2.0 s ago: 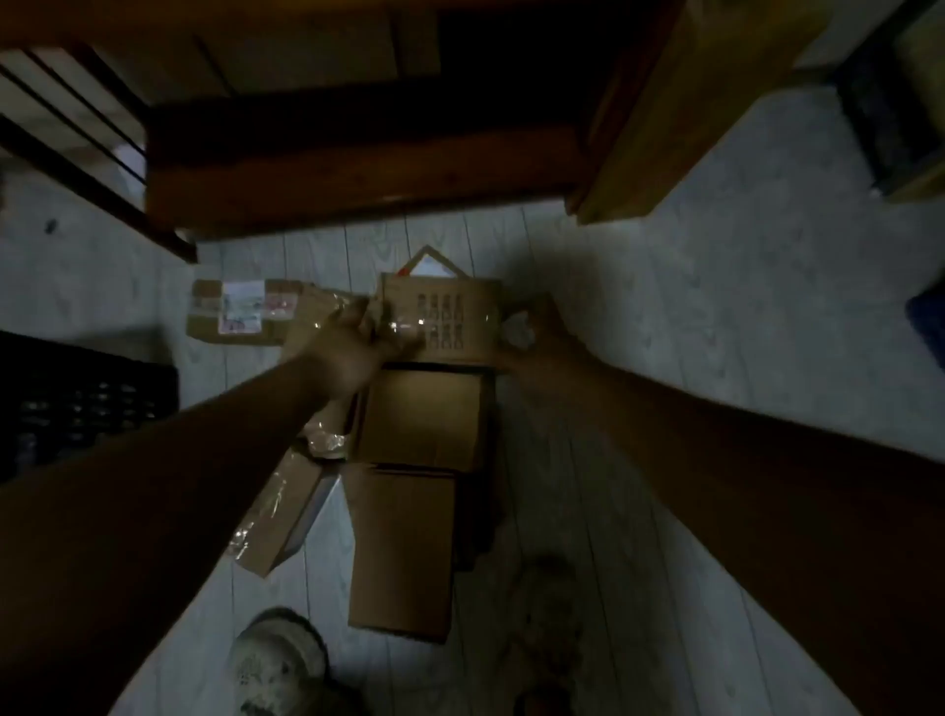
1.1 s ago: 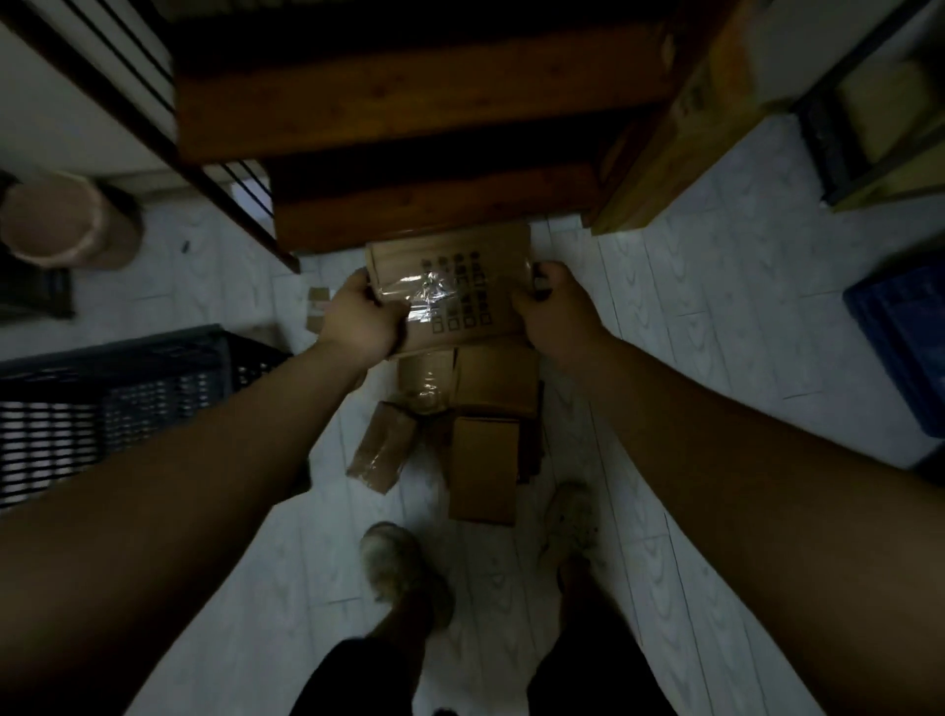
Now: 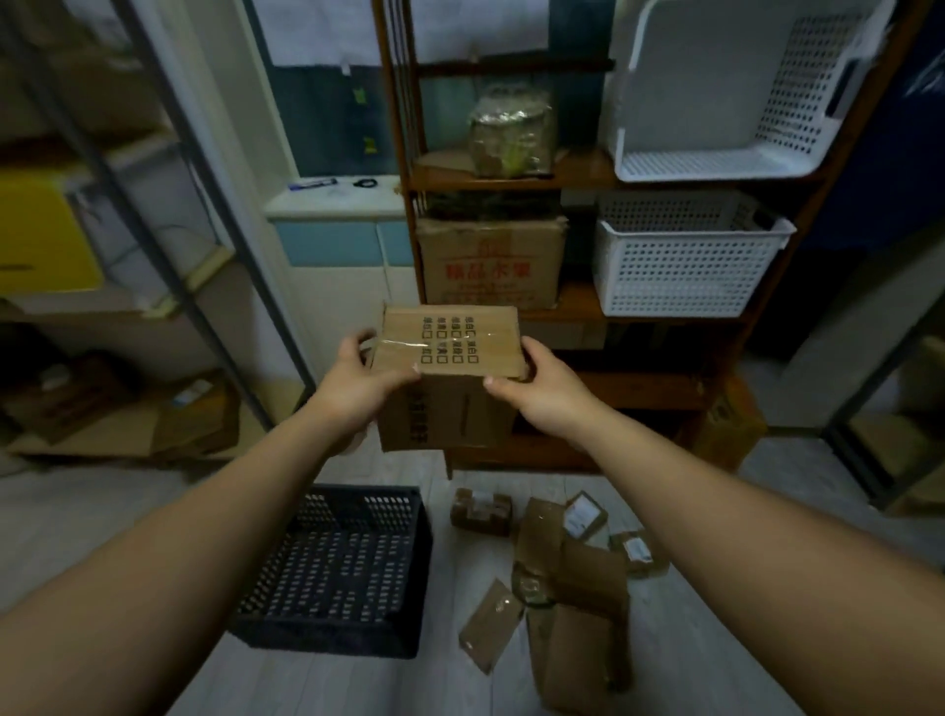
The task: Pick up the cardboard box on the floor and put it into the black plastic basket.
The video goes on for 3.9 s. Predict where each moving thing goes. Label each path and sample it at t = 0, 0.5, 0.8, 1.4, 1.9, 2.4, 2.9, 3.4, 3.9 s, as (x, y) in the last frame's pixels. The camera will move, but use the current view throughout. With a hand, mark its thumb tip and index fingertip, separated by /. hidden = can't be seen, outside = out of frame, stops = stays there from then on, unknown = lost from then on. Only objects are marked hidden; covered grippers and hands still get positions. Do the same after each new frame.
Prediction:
square cardboard box with printed Chinese text: (447, 372) (234, 424) (245, 403) (313, 424) (283, 497) (297, 537) (304, 539) stops
left hand: (417, 367)/(370, 324) (185, 394)/(180, 369) (204, 405)/(202, 374) (285, 430)/(286, 403) (265, 528)/(269, 481) (284, 565)/(288, 533) (289, 566)/(295, 536) (286, 560)/(291, 528) (214, 530)/(217, 494)
right hand: (486, 373)/(516, 332) (278, 419)/(305, 361) (279, 399)/(312, 361) (303, 464)/(348, 414) (269, 524)/(311, 492) (291, 561)/(317, 535) (304, 561)/(323, 538) (294, 560)/(314, 531) (264, 510)/(298, 473)

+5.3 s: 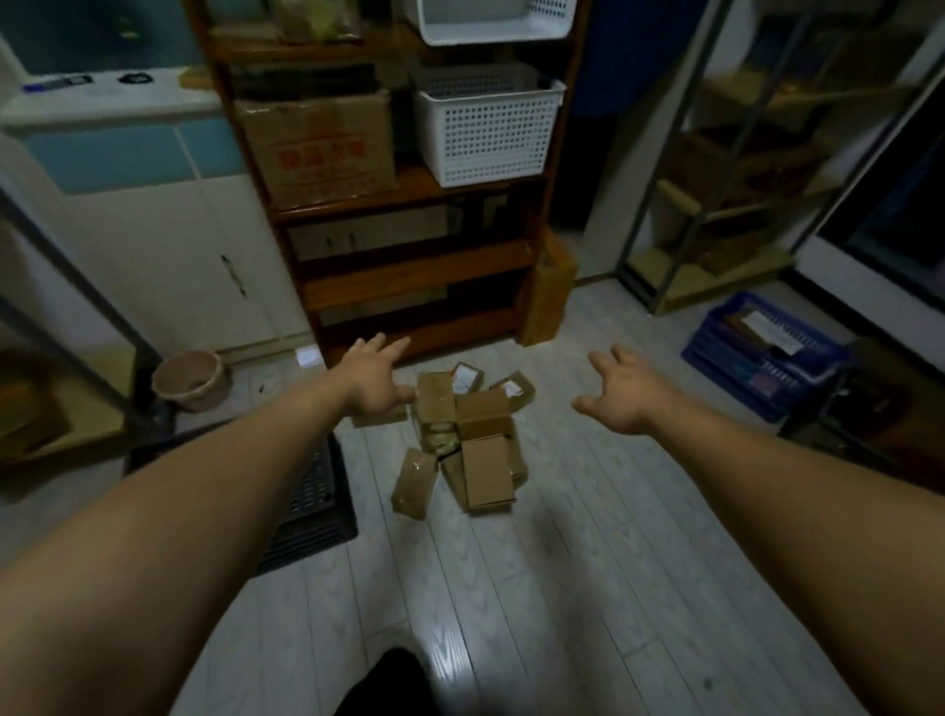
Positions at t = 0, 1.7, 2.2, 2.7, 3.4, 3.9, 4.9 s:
plain brown cardboard box: (484, 413) (481, 414) (472, 360) (427, 304) (143, 339) (25, 374) (137, 461)
left hand: (420, 387)/(406, 331) (481, 414)/(466, 413) (461, 369)/(439, 358) (405, 317)/(372, 291) (85, 381)/(14, 335) outside (123, 466)/(116, 435)

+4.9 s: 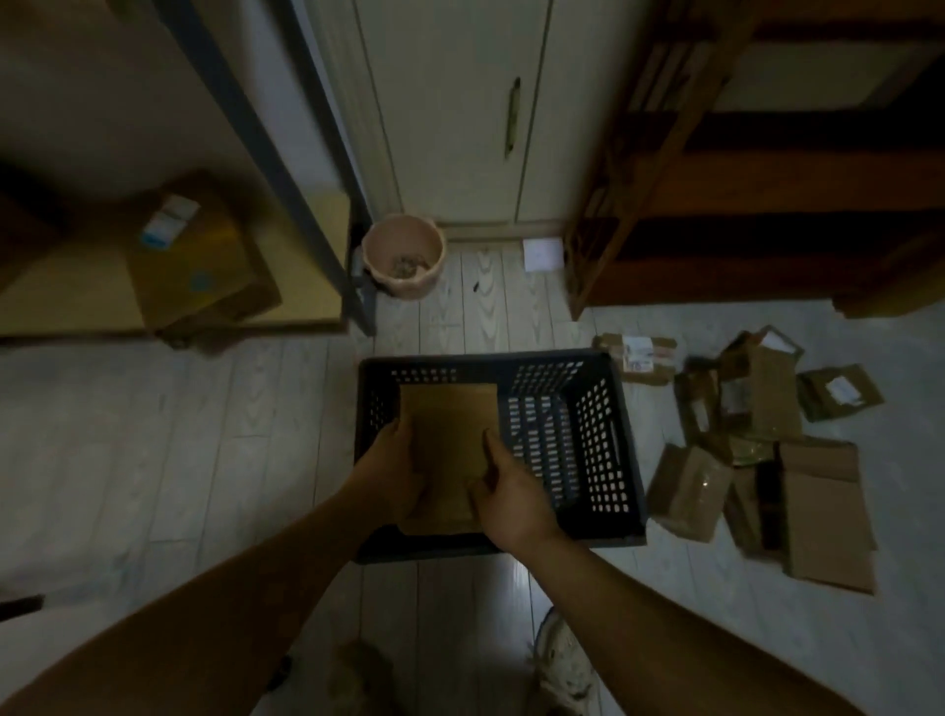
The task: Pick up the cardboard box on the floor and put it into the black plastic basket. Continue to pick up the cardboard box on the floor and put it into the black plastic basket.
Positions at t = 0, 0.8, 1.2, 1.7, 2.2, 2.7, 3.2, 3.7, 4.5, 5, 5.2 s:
plain brown cardboard box: (447, 455) (433, 482) (427, 491) stops
left hand: (436, 466)/(414, 397) (426, 502)/(416, 462) (419, 515)/(421, 461) (417, 504)/(412, 464) (425, 520)/(413, 469) (457, 668)/(402, 518) unknown
right hand: (470, 475)/(491, 422) (448, 503)/(450, 471) (439, 524)/(437, 475) (426, 488)/(443, 462) (458, 507)/(476, 459) (617, 611)/(620, 485) unknown

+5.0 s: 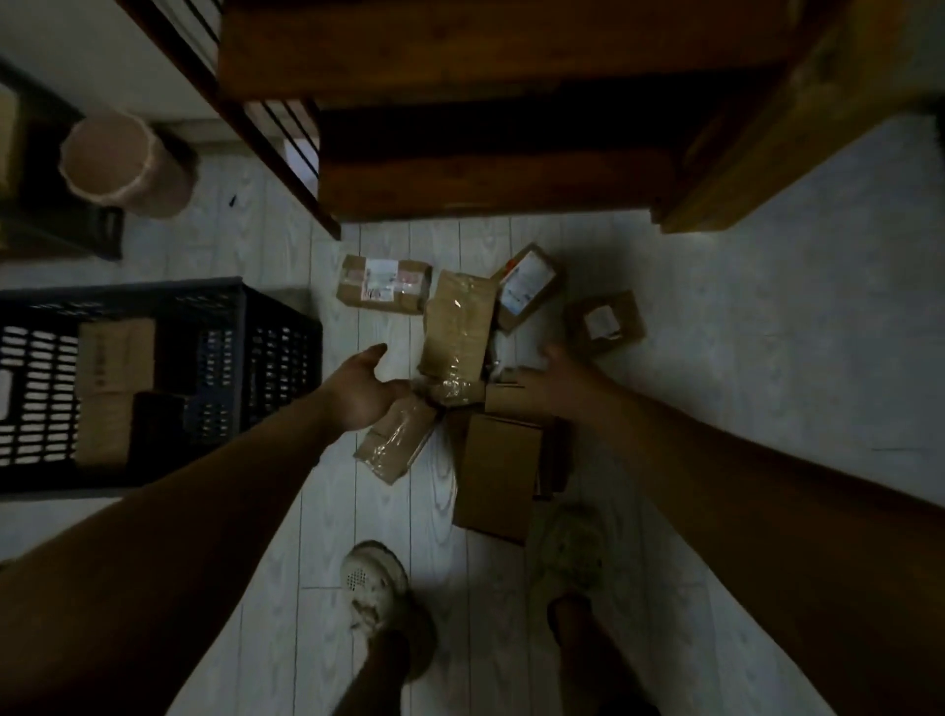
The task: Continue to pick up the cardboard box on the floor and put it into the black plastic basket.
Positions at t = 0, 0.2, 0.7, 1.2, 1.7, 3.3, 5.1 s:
long cardboard box with clear tape: (459, 328) (459, 328) (444, 304) (205, 325) hidden outside (192, 367)
left hand: (413, 378)/(390, 344) (440, 355)/(413, 326) (439, 354)/(417, 325) (160, 435)/(166, 361) unknown
right hand: (513, 371)/(538, 352) (469, 358)/(480, 359) (449, 356)/(478, 327) (176, 430)/(284, 338) unknown

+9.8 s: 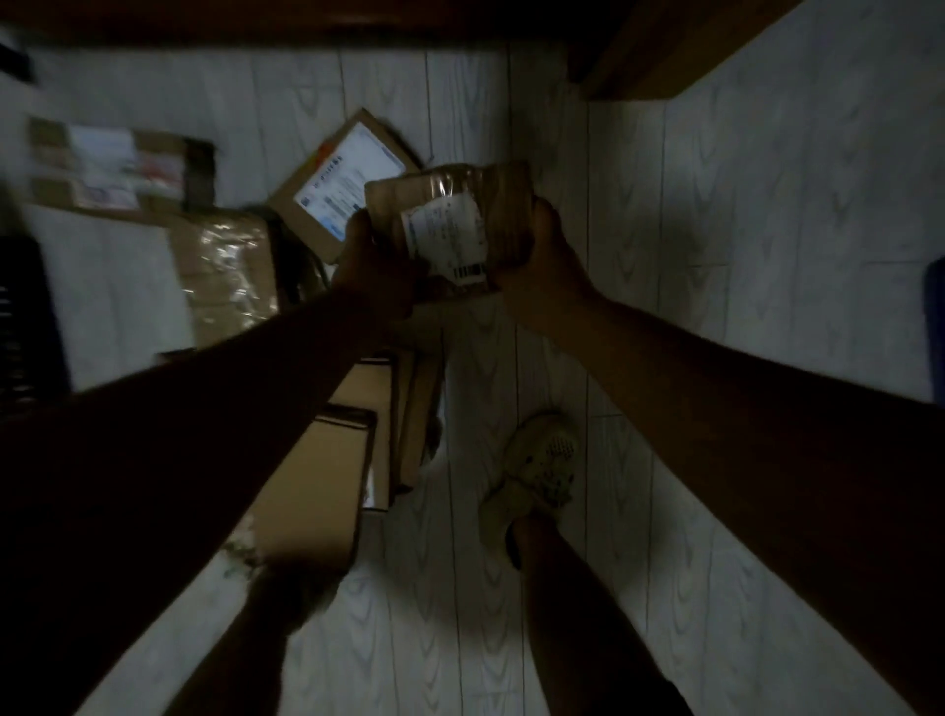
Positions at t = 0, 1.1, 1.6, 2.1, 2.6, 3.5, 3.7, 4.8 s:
small taped cardboard box with torn white label: (449, 230) hidden hidden hidden hidden outside outside outside

